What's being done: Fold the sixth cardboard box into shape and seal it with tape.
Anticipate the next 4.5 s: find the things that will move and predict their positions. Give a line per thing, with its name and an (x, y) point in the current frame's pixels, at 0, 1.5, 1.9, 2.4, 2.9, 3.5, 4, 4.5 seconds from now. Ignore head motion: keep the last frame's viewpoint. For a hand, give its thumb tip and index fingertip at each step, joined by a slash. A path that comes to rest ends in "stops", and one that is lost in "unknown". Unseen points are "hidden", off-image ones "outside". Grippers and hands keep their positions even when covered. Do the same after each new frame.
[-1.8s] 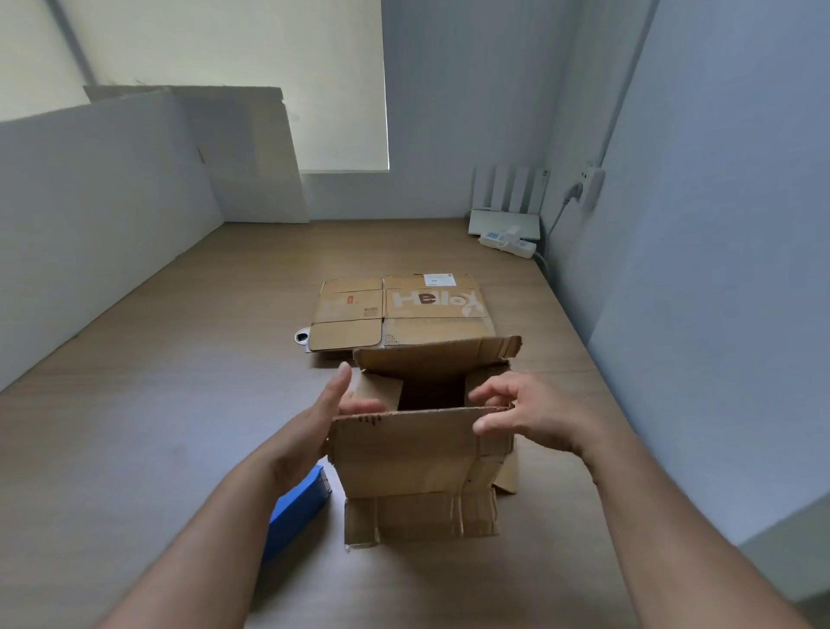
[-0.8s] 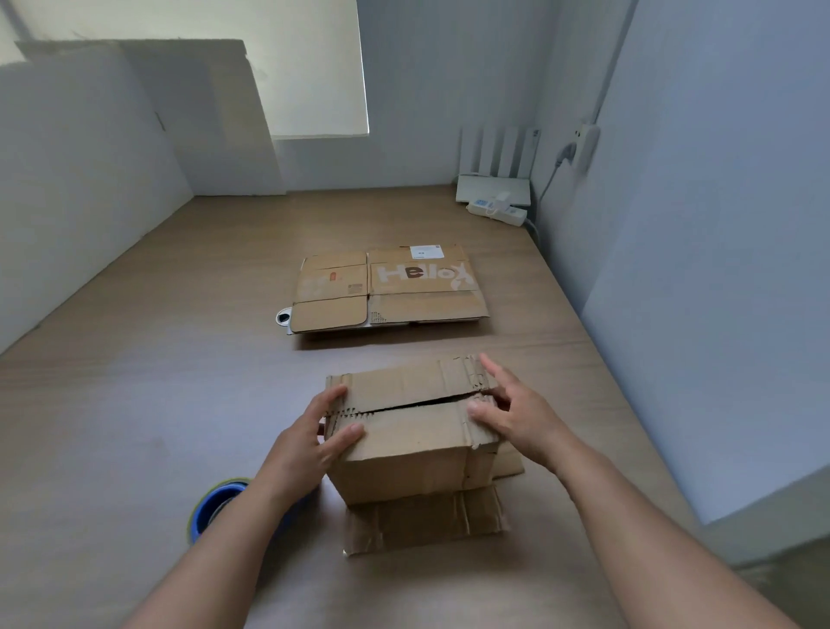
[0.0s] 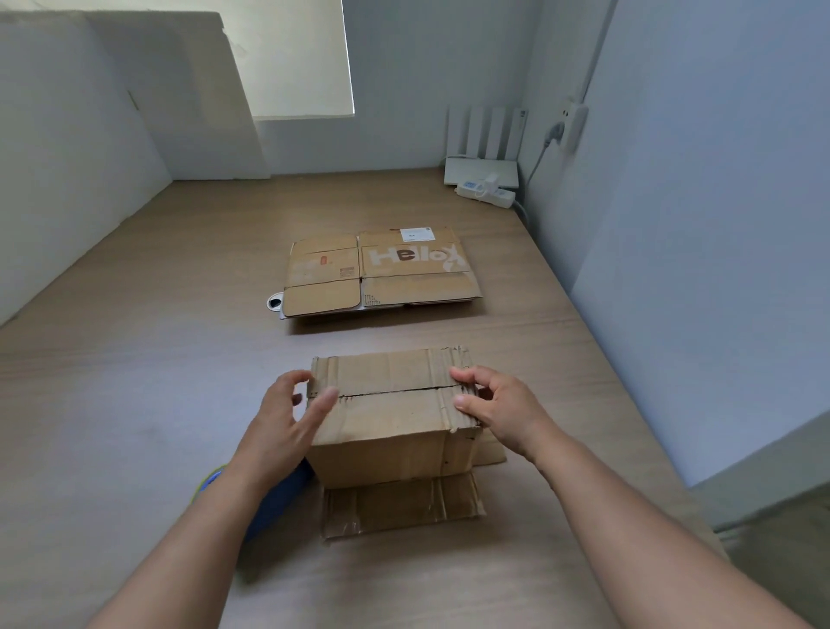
small brown cardboard box: (396, 431) (403, 446) (397, 450) (394, 427) stops
blue tape dispenser: (266, 503) (365, 401) (372, 393) (405, 387) (399, 366) (347, 370) (326, 375) (327, 355)
left hand: (334, 391)/(314, 371) (371, 419)/(347, 389) (369, 418)/(353, 386) (382, 426)/(370, 399) (395, 397)/(366, 385) (358, 387)/(329, 379) (357, 393)/(327, 380) (361, 371)/(324, 360)
right hand: (455, 399)/(447, 369) (456, 382)/(456, 346) (424, 395)/(420, 352) (433, 389)/(424, 371) (436, 370)/(436, 385) (460, 355)/(453, 369) (455, 351)/(450, 358) (463, 348)/(463, 362)

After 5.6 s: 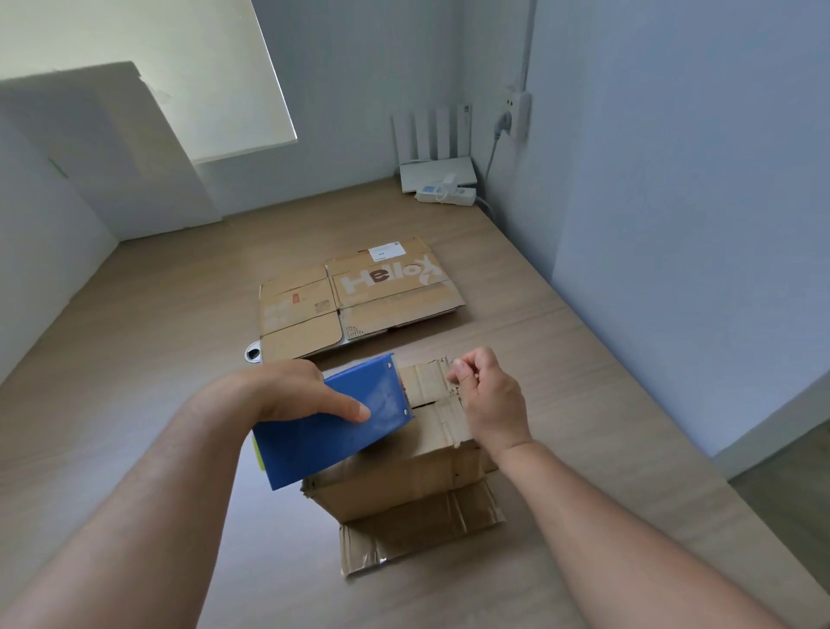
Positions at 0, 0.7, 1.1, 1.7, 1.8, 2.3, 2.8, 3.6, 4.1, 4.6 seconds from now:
blue tape dispenser: (331, 423) (336, 421) (339, 423) (340, 425) (340, 424) (312, 420) (303, 434) (310, 434) (315, 423) (314, 426)
left hand: (368, 410)/(326, 411) (376, 414)/(337, 406) (379, 414)/(341, 407) (379, 415)/(342, 408) (378, 415)/(341, 409) (352, 408)/(312, 406) (344, 425)/(302, 419) (349, 421)/(309, 418) (351, 409)/(311, 405) (356, 410)/(316, 412)
right hand: (459, 358)/(459, 370) (489, 381)/(490, 397) (470, 389)/(472, 410) (491, 383)/(488, 389) (455, 396)/(470, 367) (440, 427)/(448, 362) (439, 408)/(446, 364) (484, 383)/(481, 400) (472, 384)/(473, 402) (456, 377)/(464, 403)

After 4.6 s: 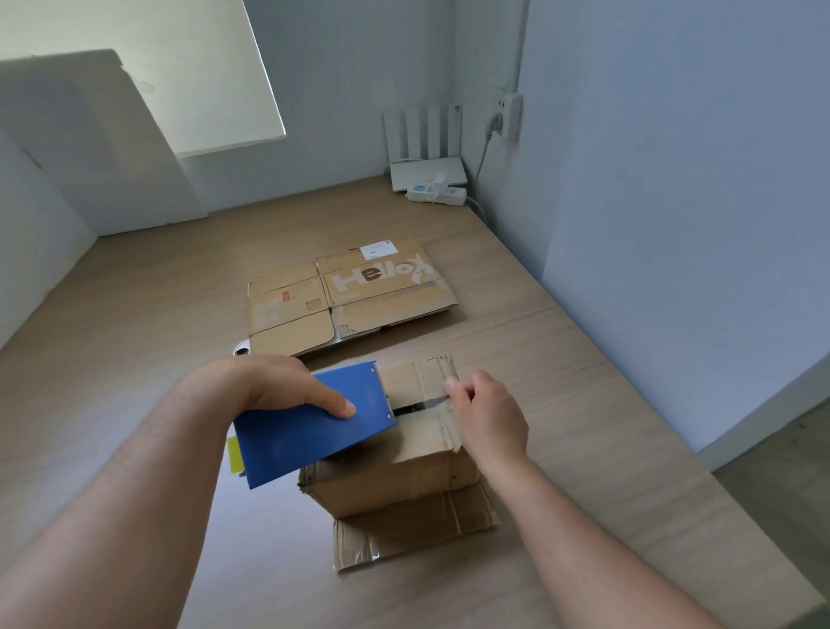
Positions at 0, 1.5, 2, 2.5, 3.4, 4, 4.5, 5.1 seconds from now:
blue tape dispenser: (313, 425) (167, 518) (258, 502) (240, 512) stops
left hand: (355, 409)/(313, 411) (193, 512)/(183, 524) (267, 491)/(243, 498) (316, 441)/(297, 418) (322, 408)/(308, 434) (346, 403)/(320, 396) (332, 414)/(316, 401) (336, 423)/(311, 397)
right hand: (453, 375)/(462, 401) (451, 363)/(470, 384) (451, 363)/(467, 386) (452, 363)/(468, 388) (429, 370)/(453, 384) (407, 378)/(426, 354) (422, 379)/(428, 353) (421, 387)/(431, 354)

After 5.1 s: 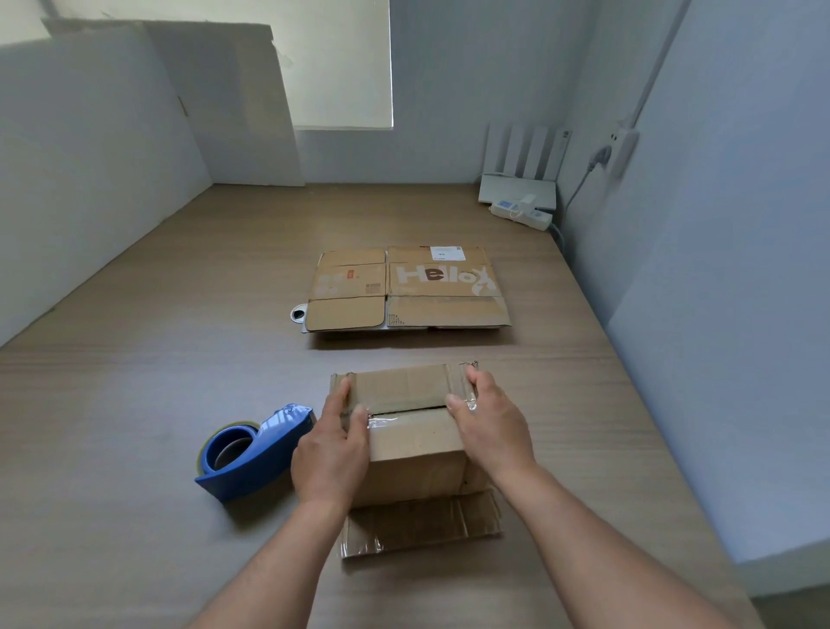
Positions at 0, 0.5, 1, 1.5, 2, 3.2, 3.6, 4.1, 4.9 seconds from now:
small brown cardboard box: (409, 441) (443, 458) (447, 439) (430, 436) (422, 418) stops
blue tape dispenser: (254, 454) (254, 454) (254, 454) (254, 454) (254, 443) (313, 508) (189, 496) (231, 487) (294, 475)
left hand: (360, 401)/(345, 370) (400, 499)/(382, 454) (438, 481)/(392, 454) (352, 485)/(366, 445) (286, 452)/(258, 435) (300, 544)/(316, 502) (198, 516)/(204, 486) (259, 491)/(236, 483) (335, 458)/(296, 465)
right hand: (449, 394)/(468, 365) (469, 363)/(506, 367) (433, 446)/(445, 396) (443, 476)/(432, 431) (443, 466)/(426, 414) (405, 430)/(405, 435) (491, 431)/(495, 442) (489, 440)/(488, 453) (477, 438)/(483, 462)

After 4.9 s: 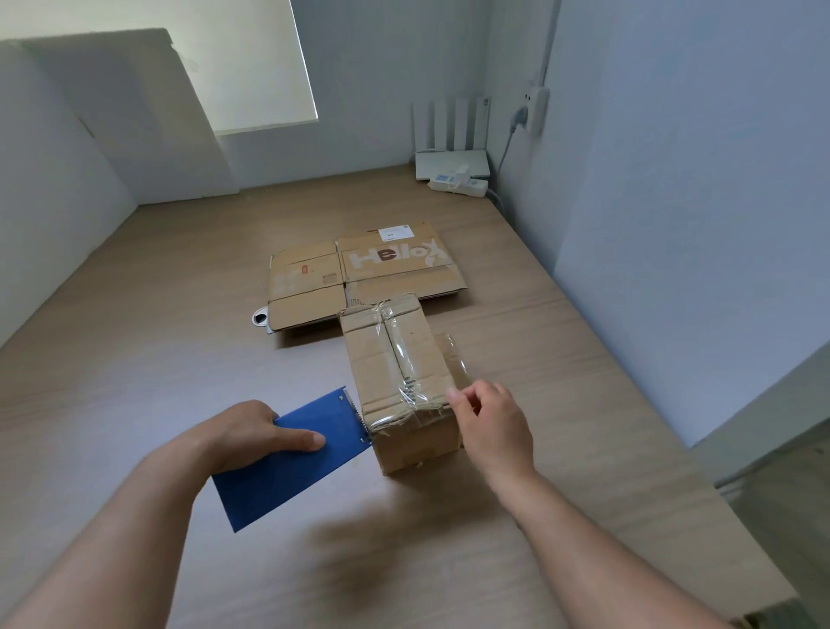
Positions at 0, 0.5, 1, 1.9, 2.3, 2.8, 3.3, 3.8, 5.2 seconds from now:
small brown cardboard box: (405, 383) (405, 383) (396, 382) (396, 370) (394, 373) (397, 374) (392, 376) (394, 378) (391, 367)
blue tape dispenser: (288, 458) (296, 464) (290, 466) (268, 477) stops
left hand: (324, 434)/(287, 450) (323, 433)/(282, 446) (289, 453)/(279, 420) (392, 380)/(355, 412) (347, 395)/(361, 415) (371, 414)/(363, 431) (355, 412)/(358, 425) (345, 426)/(349, 438) (374, 423)/(348, 377)
right hand: (451, 387)/(460, 407) (456, 383)/(468, 409) (447, 380)/(455, 398) (400, 371)/(446, 371) (439, 364)/(453, 386) (447, 406)/(464, 401) (442, 383)/(450, 386) (453, 404)/(448, 410) (414, 379)/(445, 363)

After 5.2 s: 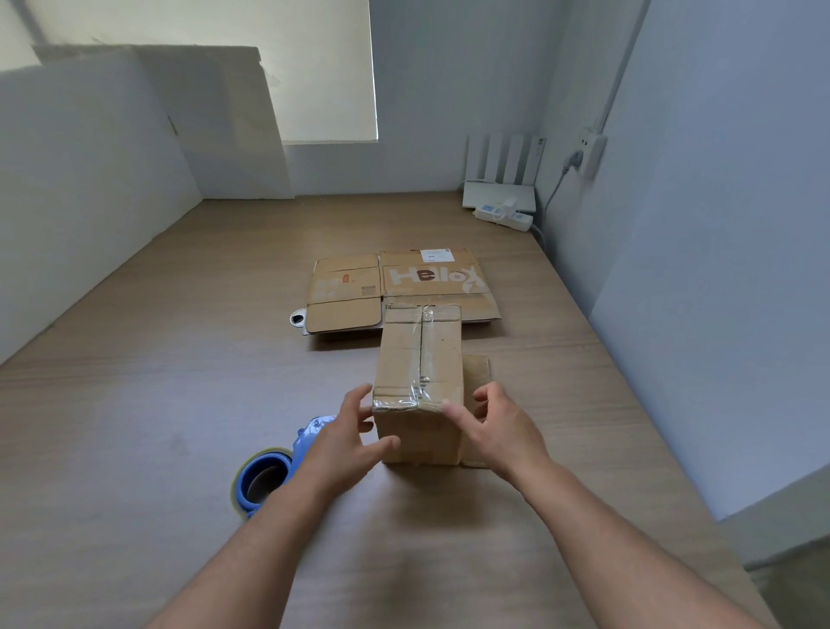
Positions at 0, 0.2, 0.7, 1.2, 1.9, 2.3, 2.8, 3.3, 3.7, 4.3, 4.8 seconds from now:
small brown cardboard box: (421, 385) (445, 390) (482, 439) (492, 415) (441, 414) (437, 413) (436, 412) (443, 418) stops
blue tape dispenser: (281, 469) (281, 469) (281, 469) (281, 469) (281, 469) (285, 471) (299, 462) (369, 430) (371, 453) (344, 442) (289, 457)
left hand: (397, 438)/(377, 388) (427, 421)/(395, 373) (441, 387)/(409, 369) (466, 401)/(414, 398) (423, 427)/(402, 406) (337, 435)/(308, 420) (321, 469)/(299, 479) (361, 473)/(367, 435) (367, 476)/(368, 453) (345, 457)/(351, 453) (310, 464)/(295, 463)
right hand: (443, 400)/(474, 389) (462, 382)/(485, 383) (518, 431)/(519, 381) (522, 398)/(539, 408) (448, 444)/(442, 398) (447, 442)/(439, 405) (448, 444)/(439, 406) (425, 400)/(422, 352) (448, 373)/(447, 357) (453, 404)/(457, 414) (506, 401)/(508, 410)

